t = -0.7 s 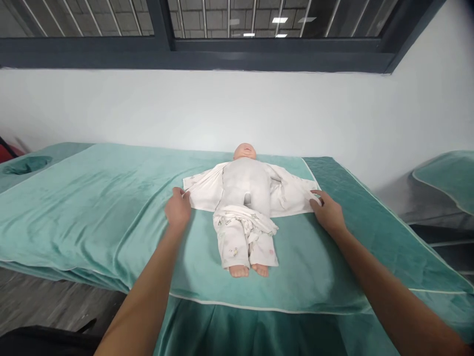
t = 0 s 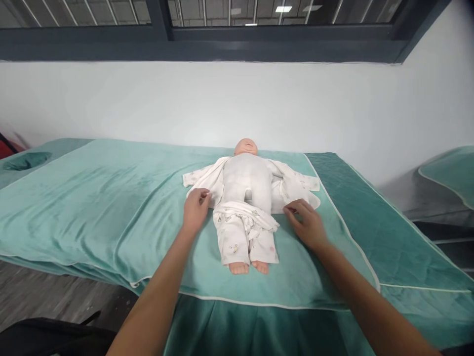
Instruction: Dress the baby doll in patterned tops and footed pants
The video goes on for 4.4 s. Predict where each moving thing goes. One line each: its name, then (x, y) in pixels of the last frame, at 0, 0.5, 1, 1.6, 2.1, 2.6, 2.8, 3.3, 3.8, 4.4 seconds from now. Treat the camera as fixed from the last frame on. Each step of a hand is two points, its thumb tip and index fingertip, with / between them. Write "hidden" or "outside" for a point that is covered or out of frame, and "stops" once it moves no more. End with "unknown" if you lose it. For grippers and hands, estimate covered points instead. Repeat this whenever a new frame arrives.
white patterned baby pants: (246, 230) (246, 235) (247, 235) (249, 228) (248, 227) (247, 217) (247, 218) (247, 218) (247, 217) (248, 213)
left hand: (209, 195)/(210, 194) (226, 217)/(224, 217) (226, 222)/(221, 218) (227, 212)/(224, 221) (227, 215)/(223, 213) (222, 182)/(218, 186) (224, 181)/(221, 187) (227, 182)/(226, 185) (229, 180)/(225, 186) (229, 173)/(224, 178)
right hand: (286, 210)/(285, 212) (271, 227)/(274, 224) (273, 226)/(277, 227) (273, 198)/(277, 202) (272, 198)/(276, 202) (268, 180)/(272, 186) (268, 182)/(270, 187) (268, 187)/(270, 188) (268, 182)/(269, 184) (271, 180)/(273, 183)

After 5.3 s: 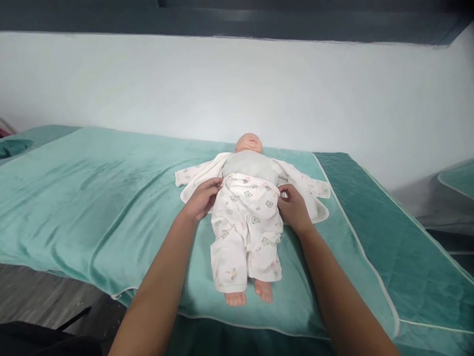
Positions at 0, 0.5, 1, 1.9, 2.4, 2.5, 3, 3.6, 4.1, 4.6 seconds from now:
left hand: (225, 191)/(228, 182) (227, 182)/(227, 183) (228, 180)/(233, 184) (228, 176)/(238, 178) (229, 175)/(240, 178) (229, 174)/(240, 178) (230, 172)/(239, 173) (232, 178)/(236, 173) (227, 185)/(232, 174) (232, 186)/(232, 175)
right hand: (272, 199)/(277, 193) (270, 200)/(270, 190) (264, 193)/(261, 179) (260, 195)/(263, 173) (259, 197)/(260, 172) (260, 193)/(260, 169) (263, 192)/(261, 171) (269, 185)/(265, 174) (271, 186)/(268, 178) (272, 183)/(267, 178)

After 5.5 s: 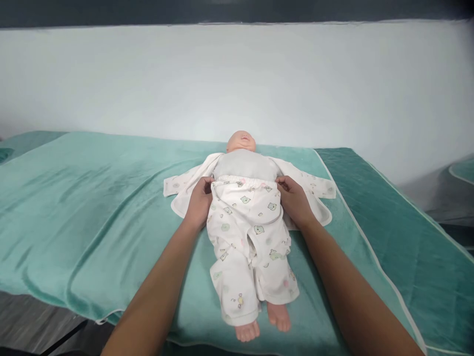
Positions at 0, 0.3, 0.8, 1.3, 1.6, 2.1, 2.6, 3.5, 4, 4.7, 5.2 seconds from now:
baby doll: (243, 164) (243, 164) (243, 164) (243, 164) (243, 164) (243, 164) (243, 164) (243, 164) (243, 164) (240, 151) (241, 145)
white patterned baby pants: (249, 238) (249, 239) (248, 240) (249, 244) (249, 238) (248, 230) (247, 227) (248, 229) (247, 229) (248, 228) (254, 229)
left hand: (222, 190)/(218, 185) (218, 193)/(216, 184) (219, 183)/(222, 180) (227, 187)/(223, 188) (225, 177)/(220, 180) (231, 174)/(225, 177) (221, 157)/(215, 163) (219, 171)/(217, 179) (219, 185)/(221, 181) (228, 181)/(234, 180) (224, 179)/(232, 177)
right hand: (273, 185)/(273, 186) (276, 183)/(276, 185) (271, 195)/(273, 185) (265, 197)/(273, 196) (262, 177)/(270, 180) (252, 162)/(260, 166) (256, 157)/(262, 164) (269, 186)/(270, 180) (266, 189)/(265, 183) (264, 186)/(257, 186) (264, 183)/(268, 186)

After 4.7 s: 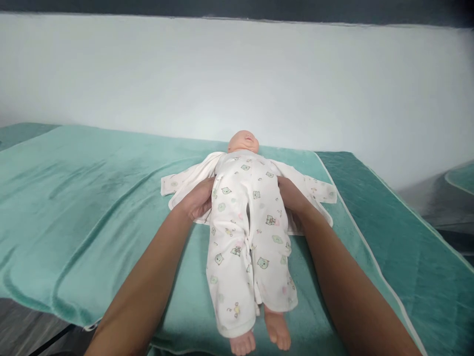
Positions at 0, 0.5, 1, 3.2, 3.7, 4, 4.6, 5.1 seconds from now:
left hand: (230, 182)/(235, 181) (225, 180)/(233, 178) (223, 196)/(233, 178) unknown
right hand: (266, 188)/(258, 188) (267, 185)/(270, 188) (268, 183)/(269, 187) (265, 183)/(264, 186) (264, 181)/(260, 181) (264, 180)/(261, 183) (272, 169)/(270, 167) (256, 167)/(258, 171)

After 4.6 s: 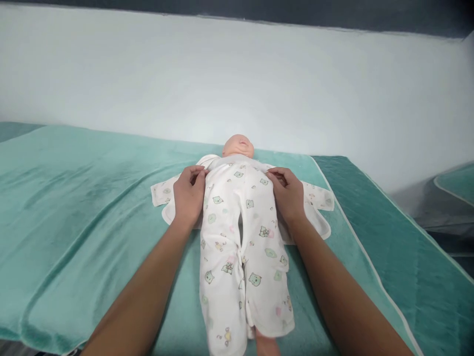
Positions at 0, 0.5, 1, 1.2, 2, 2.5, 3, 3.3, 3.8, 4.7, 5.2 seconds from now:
white patterned baby pants: (242, 243) (239, 243) (241, 238) (241, 236) (241, 236) (242, 239) (242, 232) (242, 234) (241, 253) (242, 266) (242, 260)
left hand: (206, 174)/(206, 170) (230, 166)/(224, 171) (229, 157)/(223, 162) (229, 157)/(223, 162) (225, 160)/(228, 160) (213, 173)/(221, 167) (204, 217)/(210, 205) (201, 241)/(207, 230) (203, 249)/(209, 237) stops
right hand: (269, 175)/(267, 173) (253, 174)/(255, 178) (248, 162)/(250, 169) (245, 162)/(255, 173) (246, 160)/(247, 163) (259, 173)/(249, 168) (269, 224)/(259, 205) (282, 246)/(273, 230) (248, 355)/(240, 343) outside outside

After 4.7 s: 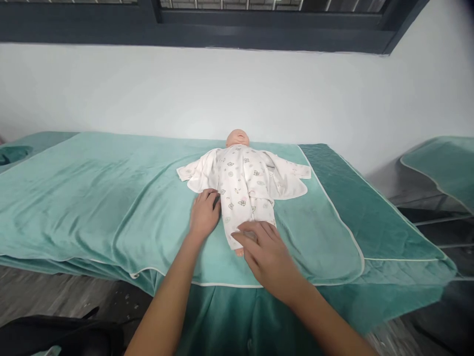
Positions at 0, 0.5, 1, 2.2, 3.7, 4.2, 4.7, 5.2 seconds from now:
right hand: (248, 246)/(234, 241) (239, 253)/(228, 253) (272, 234)/(267, 226) (267, 250)/(261, 245) (235, 259)/(231, 255) (230, 258)/(230, 257) (245, 254)/(240, 256) (250, 256)/(239, 262)

